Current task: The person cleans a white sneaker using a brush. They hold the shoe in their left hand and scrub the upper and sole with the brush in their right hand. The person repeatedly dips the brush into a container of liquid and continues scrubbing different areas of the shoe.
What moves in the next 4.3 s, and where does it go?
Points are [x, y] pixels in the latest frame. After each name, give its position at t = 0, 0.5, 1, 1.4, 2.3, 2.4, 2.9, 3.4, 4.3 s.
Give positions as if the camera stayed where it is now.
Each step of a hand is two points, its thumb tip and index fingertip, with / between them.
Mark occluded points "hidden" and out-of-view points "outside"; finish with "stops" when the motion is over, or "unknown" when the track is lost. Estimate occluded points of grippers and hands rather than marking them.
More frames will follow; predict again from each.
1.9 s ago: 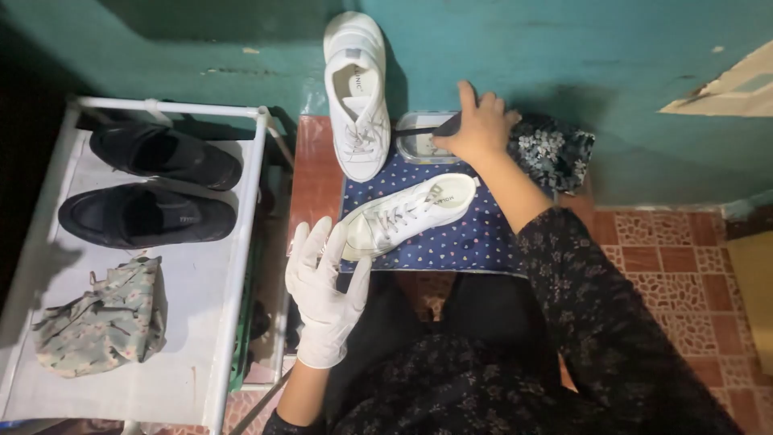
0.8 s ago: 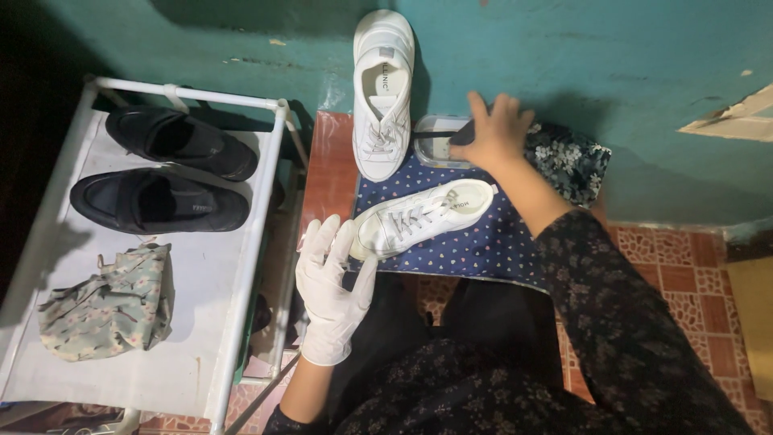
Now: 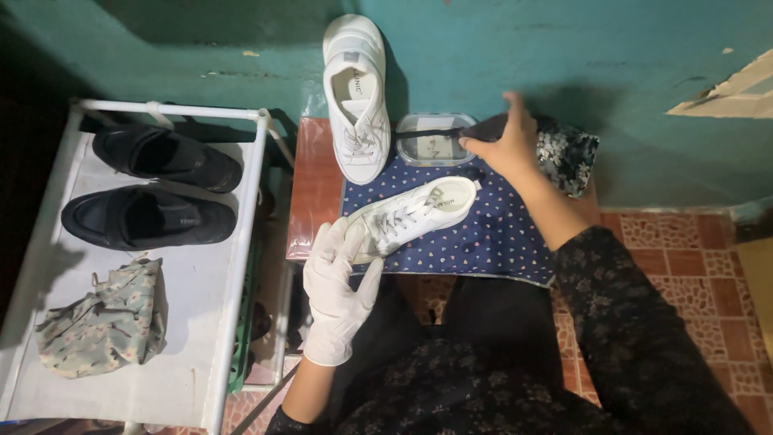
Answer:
dark rectangular shoe brush: [487, 128] [494, 127] [509, 135] [526, 210] [516, 189] [490, 204] [501, 189] [505, 180] [507, 174]
left hand: [381, 261]/[360, 228] [382, 254]/[369, 224] [447, 227]/[441, 188] [445, 213]/[444, 205] [438, 195]/[440, 191] [440, 194]/[442, 190] [447, 197]/[448, 193] [445, 204]/[448, 194] [448, 209]/[444, 199]
right hand: [462, 141]/[506, 95] [470, 139]/[518, 99] [483, 148]/[534, 109] [518, 233]/[566, 180] [480, 208]/[537, 177] [460, 227]/[516, 187] [472, 215]/[530, 170] [481, 203]/[541, 156] [487, 195]/[544, 151]

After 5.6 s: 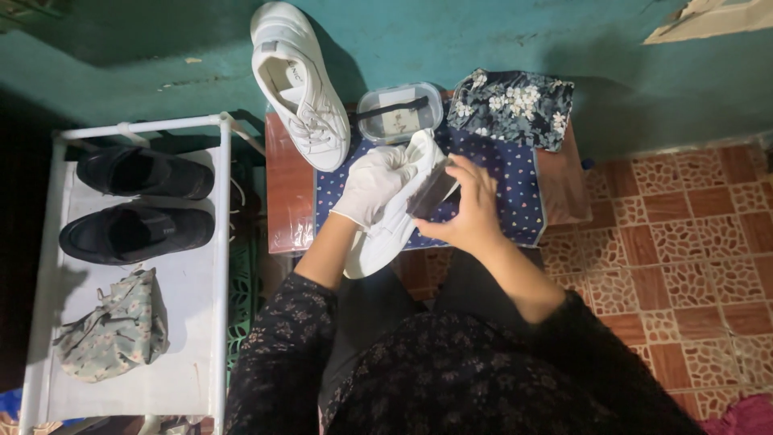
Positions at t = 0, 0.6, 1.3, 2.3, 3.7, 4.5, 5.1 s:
dark rectangular shoe brush: [432, 188] [433, 187] [445, 170] [440, 164] [434, 166] [447, 147] [445, 166]
left hand: [417, 164]/[417, 165] [416, 165]/[415, 166] [400, 247]/[374, 176] [403, 243]/[371, 167] [402, 236]/[372, 164] [396, 237]/[371, 168] [384, 235]/[372, 169]
right hand: [417, 221]/[449, 170] [415, 221]/[446, 167] [428, 198]/[469, 151] [426, 191]/[455, 135] [415, 190]/[449, 138] [427, 174]/[470, 120] [427, 196]/[464, 144]

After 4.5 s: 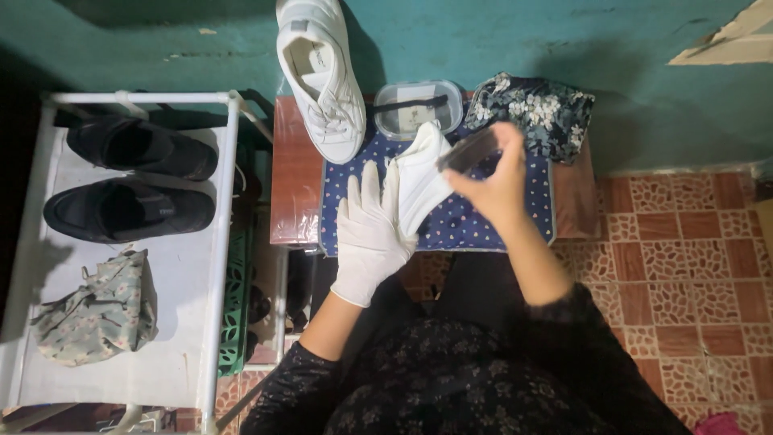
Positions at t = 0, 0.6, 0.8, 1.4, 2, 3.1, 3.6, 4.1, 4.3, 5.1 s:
dark rectangular shoe brush: [469, 151] [465, 170] [486, 158] [483, 169] [469, 173] [477, 167] [489, 165] [485, 167] [467, 182] [481, 159]
right hand: [445, 178]/[495, 126] [442, 200]/[487, 150] [462, 182]/[511, 136] [460, 195]/[508, 153] [443, 199]/[484, 157] [452, 190]/[497, 146] [472, 185]/[523, 146] [463, 193]/[508, 151] [448, 213]/[489, 166] [463, 177]/[498, 145]

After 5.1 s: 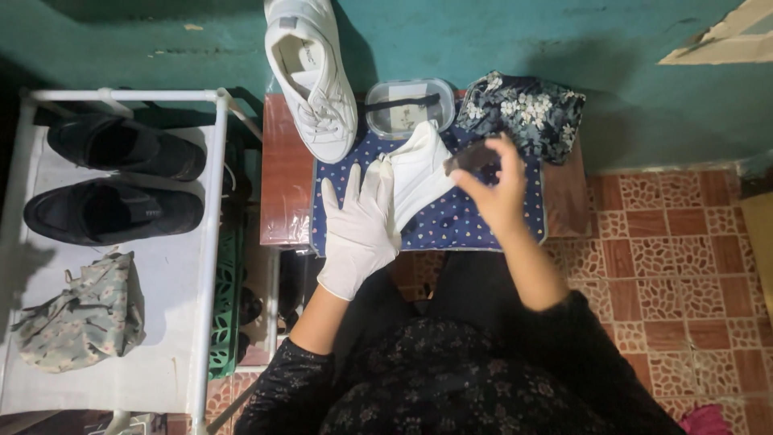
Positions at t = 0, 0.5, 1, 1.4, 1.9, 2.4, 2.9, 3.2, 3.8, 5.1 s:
dark rectangular shoe brush: [472, 157] [459, 170] [466, 157] [452, 173] [476, 159] [471, 171] [460, 178] [451, 176] [456, 179] [478, 159]
right hand: [455, 176]/[489, 144] [437, 198]/[459, 165] [449, 178]/[488, 138] [427, 205]/[472, 146] [459, 175]/[507, 139] [450, 193]/[502, 149] [440, 207]/[490, 158] [433, 198]/[483, 153] [433, 211]/[485, 160] [458, 181]/[511, 137]

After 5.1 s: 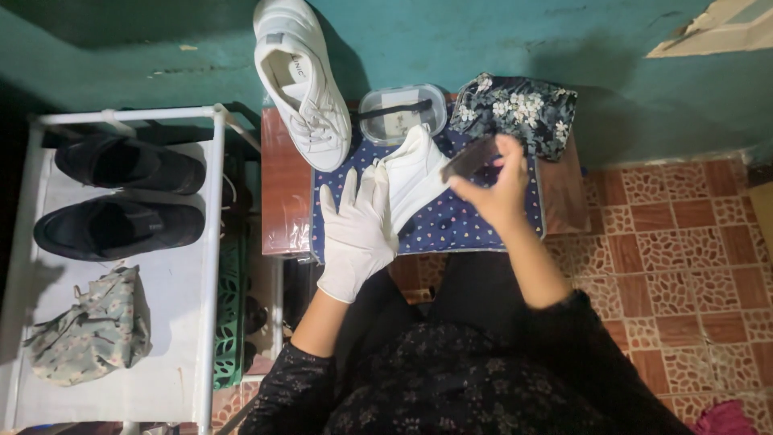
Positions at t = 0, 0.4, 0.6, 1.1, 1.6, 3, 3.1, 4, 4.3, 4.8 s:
dark rectangular shoe brush: [470, 160] [474, 169] [472, 170] [452, 174] [450, 163] [461, 163] [431, 192] [450, 185] [454, 183] [467, 162]
right hand: [451, 183]/[500, 136] [453, 195]/[503, 151] [454, 192]/[504, 151] [435, 208]/[477, 150] [425, 193]/[469, 143] [439, 190]/[485, 136] [420, 225]/[448, 170] [425, 214]/[467, 166] [434, 210]/[480, 165] [445, 184]/[495, 137]

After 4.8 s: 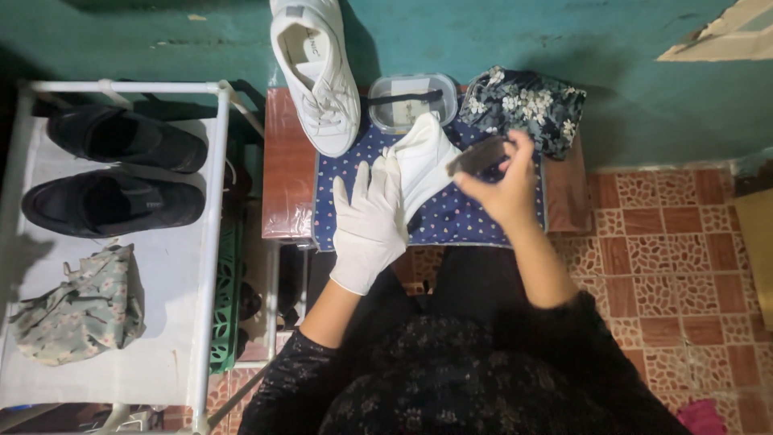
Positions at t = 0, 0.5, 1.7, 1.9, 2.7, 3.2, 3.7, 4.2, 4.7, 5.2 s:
dark rectangular shoe brush: [477, 157] [448, 173] [468, 169] [451, 178] [461, 159] [428, 191] [452, 164] [431, 184] [448, 169] [446, 169]
right hand: [454, 178]/[508, 133] [432, 210]/[470, 141] [446, 199]/[497, 148] [433, 208]/[476, 154] [441, 191]/[488, 135] [414, 223]/[440, 175] [436, 196]/[469, 149] [418, 217]/[445, 168] [426, 199]/[458, 152] [429, 202]/[458, 154]

